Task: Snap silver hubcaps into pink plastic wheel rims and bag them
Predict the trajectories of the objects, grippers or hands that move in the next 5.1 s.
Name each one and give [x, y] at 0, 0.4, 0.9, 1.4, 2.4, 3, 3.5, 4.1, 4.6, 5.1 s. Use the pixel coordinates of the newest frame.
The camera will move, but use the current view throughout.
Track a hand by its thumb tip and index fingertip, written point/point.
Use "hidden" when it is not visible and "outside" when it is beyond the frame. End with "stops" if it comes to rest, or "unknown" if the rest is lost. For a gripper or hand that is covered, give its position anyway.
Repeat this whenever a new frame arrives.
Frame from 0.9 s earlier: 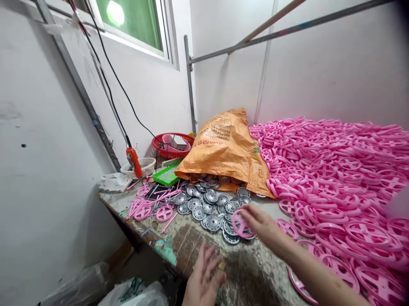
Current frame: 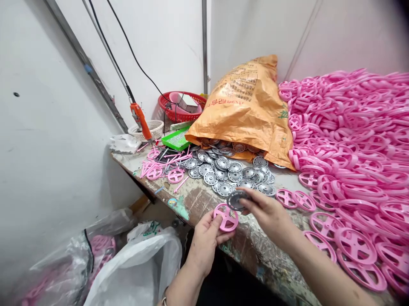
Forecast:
pink wheel rim: [225, 218] [224, 226] [239, 247] [235, 270] hidden hidden hidden hidden hidden hidden
silver hubcap: [238, 201] [227, 230] [239, 250] [236, 271] hidden hidden hidden hidden hidden hidden
pink wheel rim: [286, 198] [286, 198] [286, 198] [286, 198] [283, 188] [234, 230] [243, 228] [243, 248] [206, 260] hidden
silver hubcap: hidden hidden hidden hidden hidden [265, 190] [248, 234] [249, 263] [209, 266] hidden
pink wheel rim: [304, 201] [304, 201] [304, 201] [304, 201] [304, 201] [304, 201] [304, 201] [304, 201] [304, 201] [303, 188]
left hand: [221, 213]/[226, 209] [222, 225]/[231, 220] [238, 248]/[242, 233] [227, 271]/[235, 250] [214, 270]/[216, 262] [231, 227]/[236, 227] [245, 233]/[246, 220] [244, 262]/[247, 239] [195, 264]/[199, 253] [176, 262]/[177, 252]
right hand: [244, 196]/[237, 186] [240, 247]/[224, 222] [242, 246]/[234, 238] [240, 260]/[234, 256] [290, 192]/[289, 198] [263, 192]/[261, 184] [259, 231]/[249, 215] [253, 257]/[246, 260] [269, 234]/[257, 232] [303, 189]/[299, 193]

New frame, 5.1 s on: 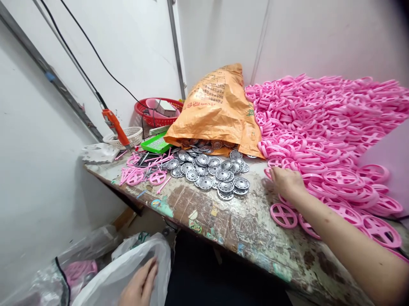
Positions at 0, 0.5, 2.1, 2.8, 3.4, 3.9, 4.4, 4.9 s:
pink wheel rim: [270, 173] [214, 227] [139, 294] hidden hidden hidden hidden hidden
pink wheel rim: [283, 215] [283, 215] [282, 212] [216, 227] [220, 222] [219, 231] [152, 267] hidden
silver hubcap: hidden hidden [244, 186] [242, 184] [223, 224] [219, 231] [153, 268] hidden
left hand: [162, 262]/[163, 253] [213, 220]/[216, 216] [133, 284]/[132, 278] [212, 223]/[215, 220] [220, 224]/[221, 213] [226, 239]/[219, 218] [160, 271]/[153, 257] [168, 265]/[169, 259]
right hand: [268, 173]/[267, 177] [238, 184]/[239, 178] [277, 212]/[278, 202] [242, 188]/[240, 181] [225, 218]/[223, 205] [222, 222]/[218, 228] [266, 179]/[260, 177] [284, 159]/[284, 163]

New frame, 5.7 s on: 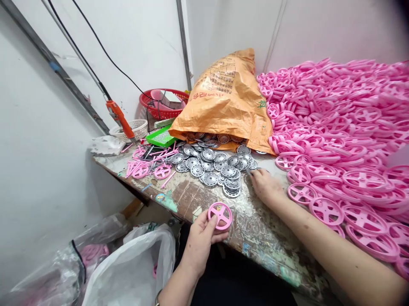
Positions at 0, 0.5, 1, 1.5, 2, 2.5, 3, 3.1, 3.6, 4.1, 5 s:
pink wheel rim: [220, 216] [224, 222] [200, 244] hidden hidden hidden hidden hidden hidden hidden hidden
silver hubcap: [253, 173] [226, 224] [200, 246] hidden hidden hidden hidden hidden hidden hidden hidden
pink wheel rim: [298, 175] [298, 175] [298, 175] [295, 169] [217, 220] [223, 221] [223, 227] [221, 229] [220, 248] [150, 284] hidden
silver hubcap: [260, 179] [260, 179] [260, 179] [260, 179] [253, 178] [242, 200] [223, 233] [222, 233] [221, 250] [151, 285] hidden
pink wheel rim: [302, 193] [302, 193] [302, 193] [302, 193] [302, 193] [302, 193] [302, 193] [302, 193] [302, 193] [292, 186] [209, 213]
left hand: [220, 216]/[221, 210] [223, 226]/[224, 210] [191, 245]/[194, 231] [159, 262]/[160, 256] [217, 218]/[219, 213] [221, 227]/[222, 217] [221, 231]/[221, 213] [220, 233]/[223, 218] [213, 240]/[218, 229] [147, 269]/[146, 263] [212, 213]/[213, 207]
right hand: [252, 177]/[249, 178] [229, 220]/[222, 205] [239, 221]/[230, 219] [293, 166]/[294, 174] [252, 179]/[255, 178] [244, 196]/[238, 185] [227, 228]/[224, 221] [225, 231]/[223, 227] [219, 230]/[220, 242] [294, 188]/[295, 186] [238, 180]/[235, 181]

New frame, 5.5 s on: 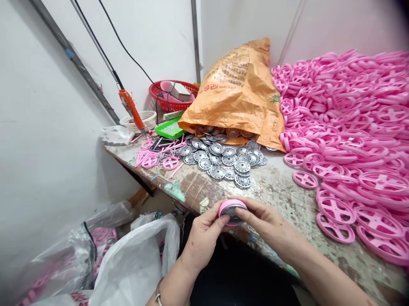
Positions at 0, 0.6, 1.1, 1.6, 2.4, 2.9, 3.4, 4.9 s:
pink wheel rim: [232, 209] [169, 238] hidden hidden hidden hidden hidden hidden
silver hubcap: [233, 214] [167, 241] hidden hidden hidden hidden hidden hidden
pink wheel rim: hidden hidden hidden [293, 150] [209, 208] [220, 212] [212, 217] hidden
silver hubcap: hidden hidden hidden hidden [242, 161] [221, 216] [212, 217] hidden
left hand: [229, 217]/[231, 200] [171, 238]/[171, 231] unknown
right hand: [236, 207]/[227, 203] [312, 173]/[308, 168] [342, 164]/[352, 162] [290, 156]/[282, 152] [238, 163]/[241, 159] [220, 214]/[215, 206] [218, 221]/[213, 215] unknown

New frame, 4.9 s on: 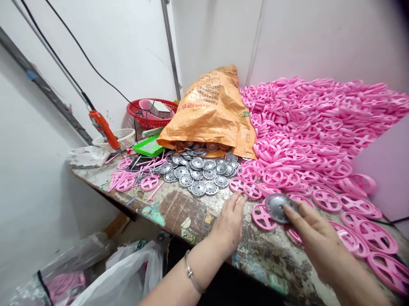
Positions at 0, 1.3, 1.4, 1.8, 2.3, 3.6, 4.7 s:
pink wheel rim: [252, 190] [226, 223] [226, 227] [213, 245] hidden hidden hidden
silver hubcap: hidden [228, 228] [227, 235] [211, 250] hidden hidden hidden
pink wheel rim: [237, 185] [237, 185] [237, 185] [237, 185] [232, 184] [201, 234] [206, 245]
silver hubcap: hidden hidden hidden hidden hidden [202, 236] [206, 246]
left hand: [240, 216]/[247, 199] [225, 226]/[230, 214] [222, 234]/[227, 221] [201, 245]/[206, 231] unknown

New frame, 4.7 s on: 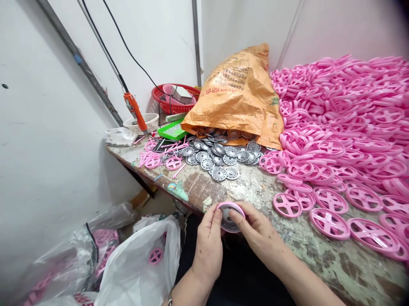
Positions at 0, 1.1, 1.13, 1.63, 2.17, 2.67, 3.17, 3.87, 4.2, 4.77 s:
pink wheel rim: hidden [279, 165] [270, 168] [206, 203] [215, 200] [231, 213] [159, 264] hidden hidden hidden
silver hubcap: [219, 173] [219, 173] [219, 173] [217, 173] [223, 195] [232, 217] [160, 265] hidden hidden hidden
pink wheel rim: hidden [265, 182] [265, 182] [265, 182] [265, 182] [265, 182] [264, 180] [212, 208] [216, 205] [229, 236]
silver hubcap: [232, 173] [232, 173] [232, 173] [232, 173] [232, 173] [232, 173] [232, 173] [229, 175] [218, 207] [229, 233]
left hand: [221, 211]/[223, 199] [183, 229]/[185, 223] [189, 225]/[192, 218] [201, 201]/[206, 196] [212, 200]/[216, 193] [229, 215]/[233, 202] [160, 248]/[157, 244] [207, 205]/[212, 201] [214, 207]/[216, 197] [223, 223]/[228, 213]
right hand: [231, 212]/[225, 210] [275, 170]/[273, 177] [268, 172]/[264, 178] [217, 178]/[218, 171] [226, 194]/[221, 187] [230, 214]/[225, 211] [263, 181]/[266, 178] [229, 175]/[229, 170] [227, 198]/[220, 188] [226, 216]/[228, 233]

